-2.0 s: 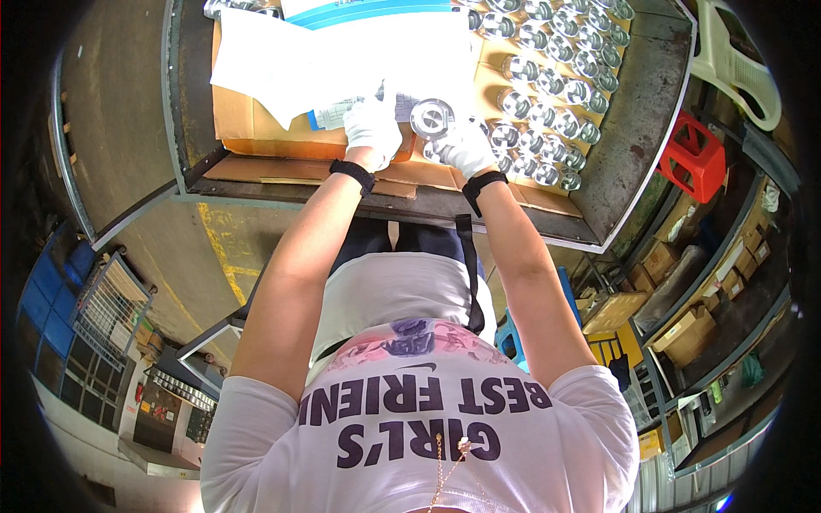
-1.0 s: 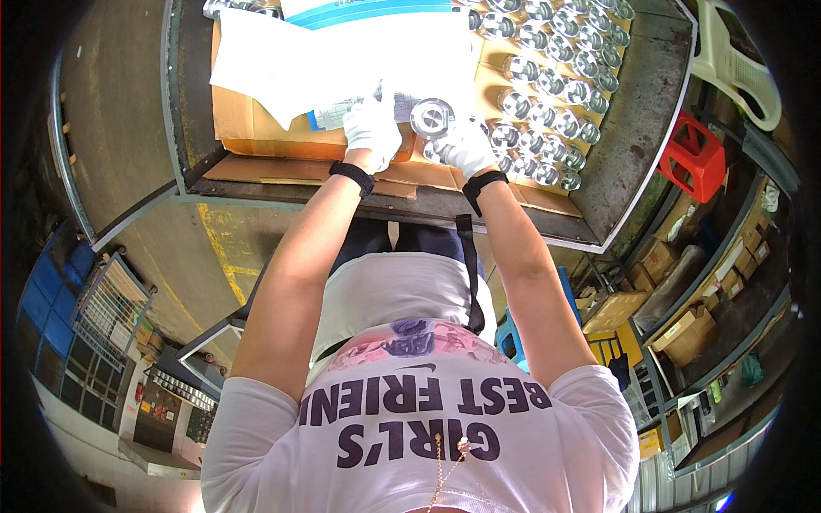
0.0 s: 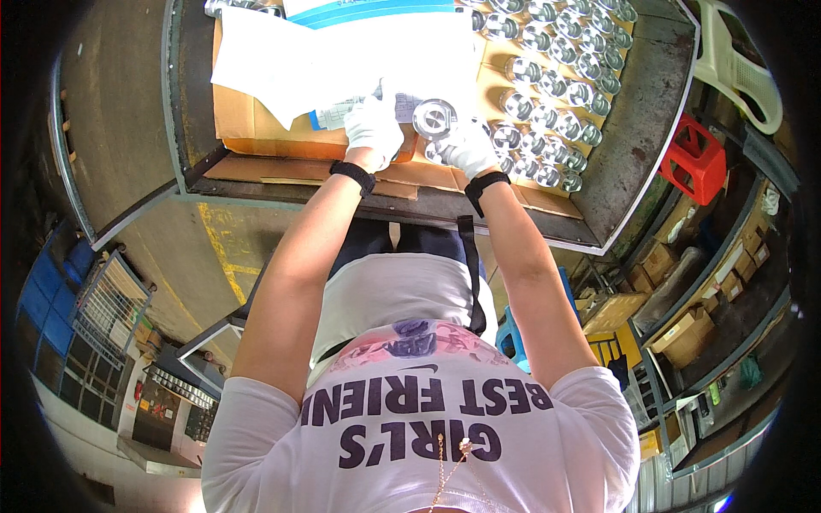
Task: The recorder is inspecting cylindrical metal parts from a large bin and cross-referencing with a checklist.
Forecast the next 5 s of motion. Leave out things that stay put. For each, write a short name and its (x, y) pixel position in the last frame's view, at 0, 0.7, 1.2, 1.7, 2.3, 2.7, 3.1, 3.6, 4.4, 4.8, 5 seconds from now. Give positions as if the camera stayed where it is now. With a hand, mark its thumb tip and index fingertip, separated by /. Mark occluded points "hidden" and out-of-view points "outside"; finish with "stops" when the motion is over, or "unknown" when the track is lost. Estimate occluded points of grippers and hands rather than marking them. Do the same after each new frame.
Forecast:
left hand: (386, 125)/(382, 78) (387, 121)/(381, 76) (388, 120)/(381, 77) (390, 121)/(385, 75) (393, 119)/(398, 75) stops

